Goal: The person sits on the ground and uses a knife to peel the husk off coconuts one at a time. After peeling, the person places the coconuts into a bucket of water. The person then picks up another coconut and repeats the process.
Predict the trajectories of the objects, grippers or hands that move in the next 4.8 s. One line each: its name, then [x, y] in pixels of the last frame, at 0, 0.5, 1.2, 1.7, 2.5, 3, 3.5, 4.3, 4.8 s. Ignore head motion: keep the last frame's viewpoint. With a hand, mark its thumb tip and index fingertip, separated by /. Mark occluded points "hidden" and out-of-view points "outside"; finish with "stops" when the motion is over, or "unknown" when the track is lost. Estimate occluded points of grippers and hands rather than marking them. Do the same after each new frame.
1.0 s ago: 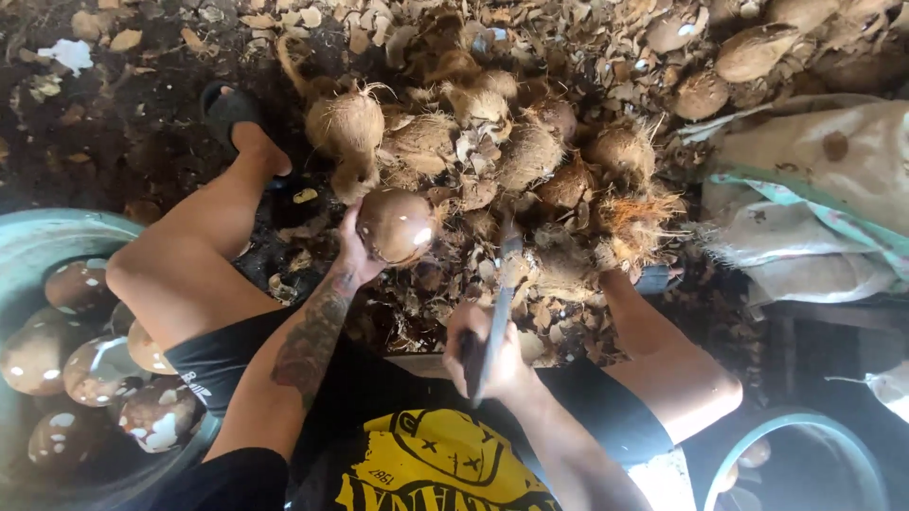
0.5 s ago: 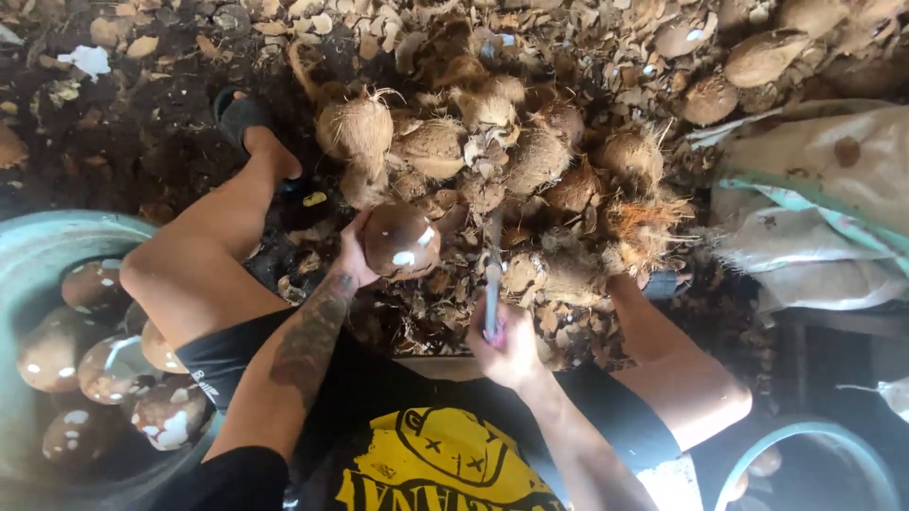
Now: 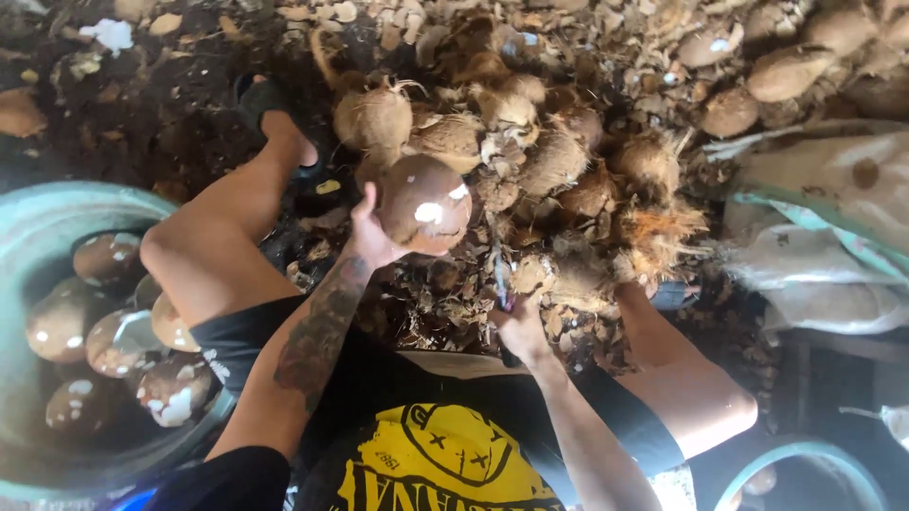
brown coconut with white spots: [425, 204] [212, 129] outside outside outside outside outside outside outside
curved knife with dark handle: [501, 281] [401, 236] outside outside outside outside outside stops
left hand: [368, 165]/[426, 171] [108, 156]/[192, 121] outside outside outside outside outside outside outside
right hand: [491, 317]/[489, 324] [412, 336]/[405, 330] outside [271, 494]/[278, 489] [283, 490]/[294, 483] [289, 483]/[289, 485] [290, 480]/[297, 480] stops

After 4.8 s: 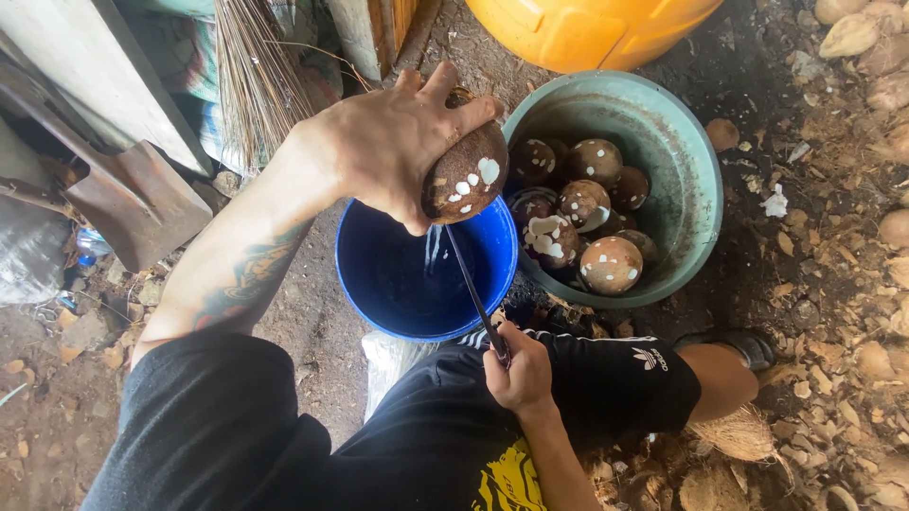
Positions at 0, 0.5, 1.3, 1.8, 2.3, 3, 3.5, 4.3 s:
brown coconut with white spots: [459, 168] [458, 166] [456, 169] [457, 168] [459, 164] [660, 160] [767, 499] [671, 453]
curved knife with dark handle: [473, 294] [474, 293] [472, 295] [472, 294] [473, 292] [710, 374] outside [632, 508]
left hand: [415, 248]/[498, 107] [412, 248]/[496, 107] [413, 251]/[495, 106] [415, 251]/[497, 108] [418, 243]/[495, 108] [607, 159]/[640, 125] [788, 440]/[801, 498] [700, 436]/[682, 456]
right hand: [497, 348]/[501, 360] [495, 349]/[499, 358] [495, 349]/[500, 359] [495, 349]/[501, 359] [494, 348]/[501, 357] [627, 389]/[638, 391] outside [582, 507]/[578, 509]

